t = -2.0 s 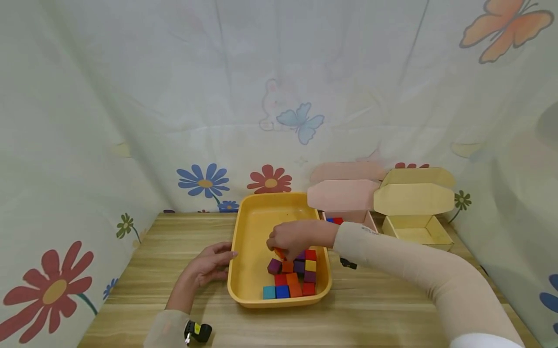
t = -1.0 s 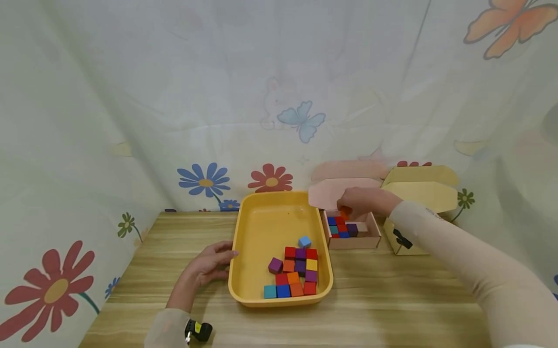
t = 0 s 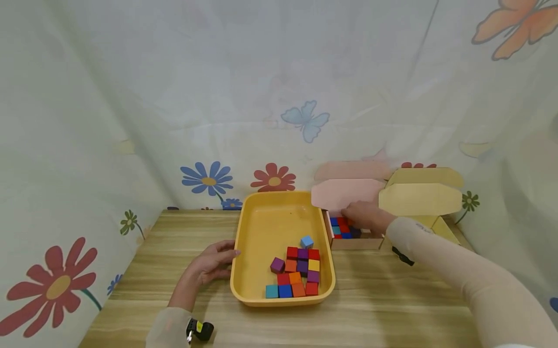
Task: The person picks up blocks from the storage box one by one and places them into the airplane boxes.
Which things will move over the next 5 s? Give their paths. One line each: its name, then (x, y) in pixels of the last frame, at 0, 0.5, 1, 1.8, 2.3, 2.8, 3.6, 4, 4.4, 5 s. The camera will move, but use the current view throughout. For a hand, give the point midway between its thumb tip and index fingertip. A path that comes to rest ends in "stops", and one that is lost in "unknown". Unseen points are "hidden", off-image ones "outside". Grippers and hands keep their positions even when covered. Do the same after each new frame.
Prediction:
purple block: (277, 265) (277, 265) (277, 265) (277, 265) (277, 265) (277, 265) (276, 266) (276, 266) (276, 258) (286, 244)
right hand: (342, 222) (343, 226) (341, 223) (316, 215) (285, 236) (265, 258) (268, 271) (270, 273) (270, 266) (278, 250)

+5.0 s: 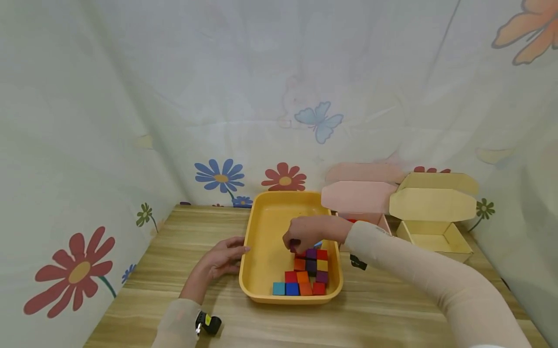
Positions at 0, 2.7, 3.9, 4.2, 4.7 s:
purple block: (295, 244) hidden hidden hidden (366, 238)

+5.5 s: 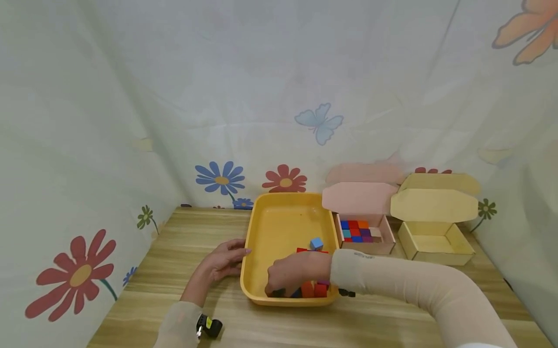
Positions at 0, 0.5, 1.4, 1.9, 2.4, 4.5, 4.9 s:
teal block: (278, 292) (278, 280) (308, 252) (347, 227) (378, 232) stops
right hand: (273, 295) (270, 281) (297, 256) (333, 231) (362, 229) (359, 228) (339, 218)

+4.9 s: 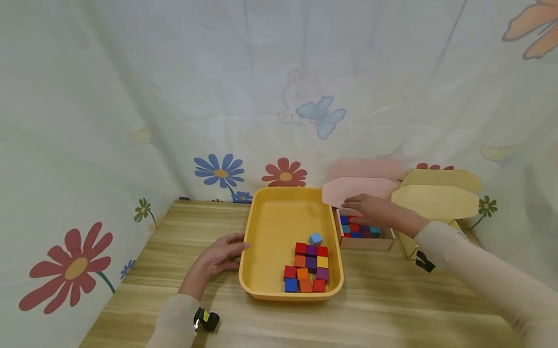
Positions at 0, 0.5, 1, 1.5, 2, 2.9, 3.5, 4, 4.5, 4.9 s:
red block: (290, 272) (290, 272) (290, 272) (290, 272) (290, 276) (293, 273) (309, 248) (333, 234) (356, 223) (368, 223)
right hand: (339, 214) (301, 232) (279, 268) (278, 279) (285, 279) (290, 273) (302, 250) (325, 238) (348, 228) (362, 225)

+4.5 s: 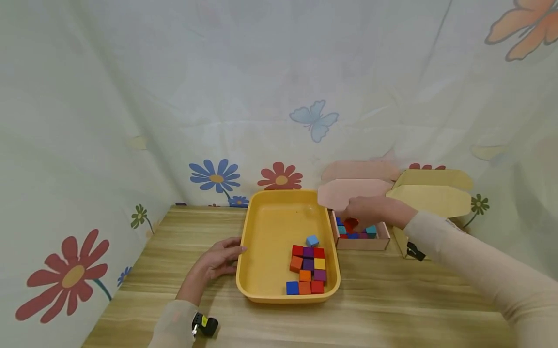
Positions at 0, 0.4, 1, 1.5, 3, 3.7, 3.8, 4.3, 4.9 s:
red block: (350, 224) (363, 224) (377, 230) (373, 234) hidden (373, 235) stops
right hand: (343, 229) (357, 226) (366, 226) (365, 231) (302, 226) (301, 243) stops

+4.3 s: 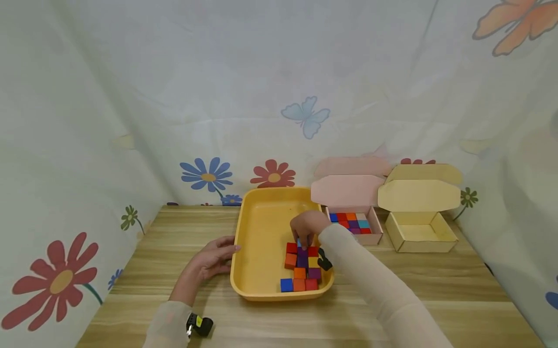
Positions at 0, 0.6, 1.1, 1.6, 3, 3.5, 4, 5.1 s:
light blue block: (302, 242) (301, 239) (311, 228) (333, 228) (408, 228) (402, 229) hidden (394, 221)
right hand: (296, 245) (296, 241) (303, 230) (324, 231) (397, 228) (394, 232) unknown

